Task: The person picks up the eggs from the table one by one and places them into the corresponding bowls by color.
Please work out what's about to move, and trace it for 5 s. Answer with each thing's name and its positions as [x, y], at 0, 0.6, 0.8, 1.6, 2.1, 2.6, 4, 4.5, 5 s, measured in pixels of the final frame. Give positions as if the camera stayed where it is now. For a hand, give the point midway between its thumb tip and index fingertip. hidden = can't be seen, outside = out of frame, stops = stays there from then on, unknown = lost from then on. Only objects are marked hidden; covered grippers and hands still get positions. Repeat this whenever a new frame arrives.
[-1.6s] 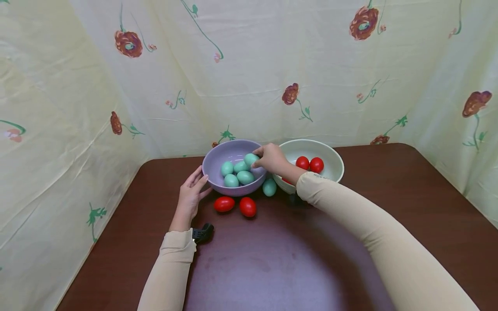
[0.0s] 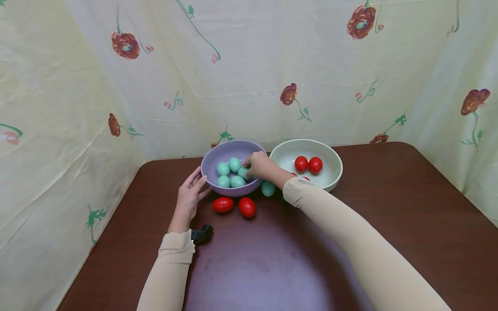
red egg: [247, 207] [247, 207] [247, 207] [247, 207] [245, 206] [244, 207] [262, 191] [274, 173] [284, 161]
right hand: [242, 171] [242, 185] [244, 190] [248, 200] [245, 204] [242, 206] [262, 188] [274, 169] [283, 157]

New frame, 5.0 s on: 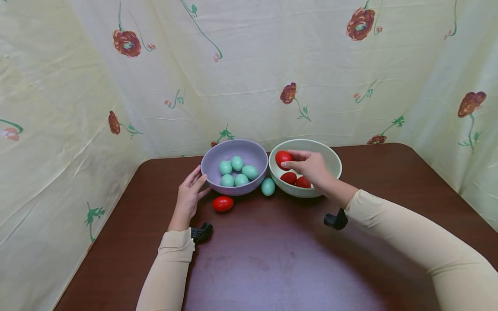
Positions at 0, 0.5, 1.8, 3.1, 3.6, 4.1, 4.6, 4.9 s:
right hand: [284, 156] [286, 153] [282, 161] [252, 181] [235, 202] [230, 202] [226, 203] [224, 204]

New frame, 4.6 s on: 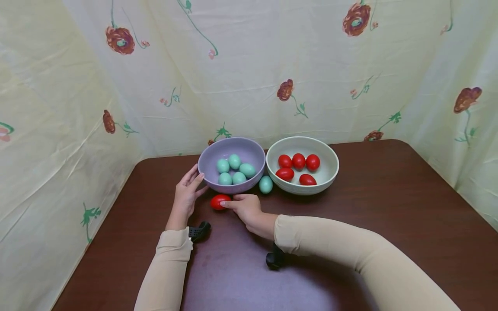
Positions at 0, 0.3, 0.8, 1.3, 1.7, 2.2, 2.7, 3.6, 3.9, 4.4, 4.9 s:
red egg: [220, 202] [220, 203] [219, 205] [218, 208] [220, 207] [237, 205] [263, 199] [291, 182] [302, 175] [314, 165] [313, 165]
right hand: [224, 202] [222, 203] [222, 205] [216, 206] [218, 205] [236, 203] [265, 194] [294, 178] [304, 172] [314, 162] [313, 162]

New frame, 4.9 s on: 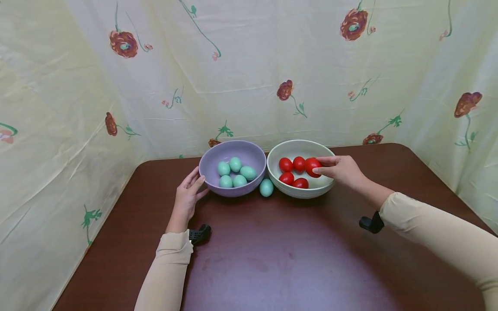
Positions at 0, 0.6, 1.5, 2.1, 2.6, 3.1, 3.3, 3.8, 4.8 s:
red egg: [314, 168] [312, 168] [308, 174] stops
right hand: [313, 164] [311, 165] [306, 173] [303, 173] [272, 185] [266, 199] [267, 199] [266, 195] [264, 194]

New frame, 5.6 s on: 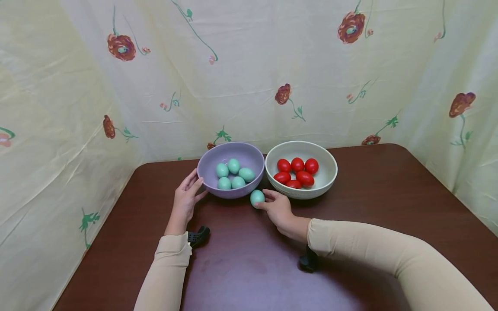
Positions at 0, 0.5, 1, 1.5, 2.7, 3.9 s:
mint green egg: [258, 199] [256, 199] [252, 196] [245, 179] [231, 168] [231, 173]
right hand: [257, 198] [256, 198] [253, 193] [245, 177] [228, 166] [238, 163]

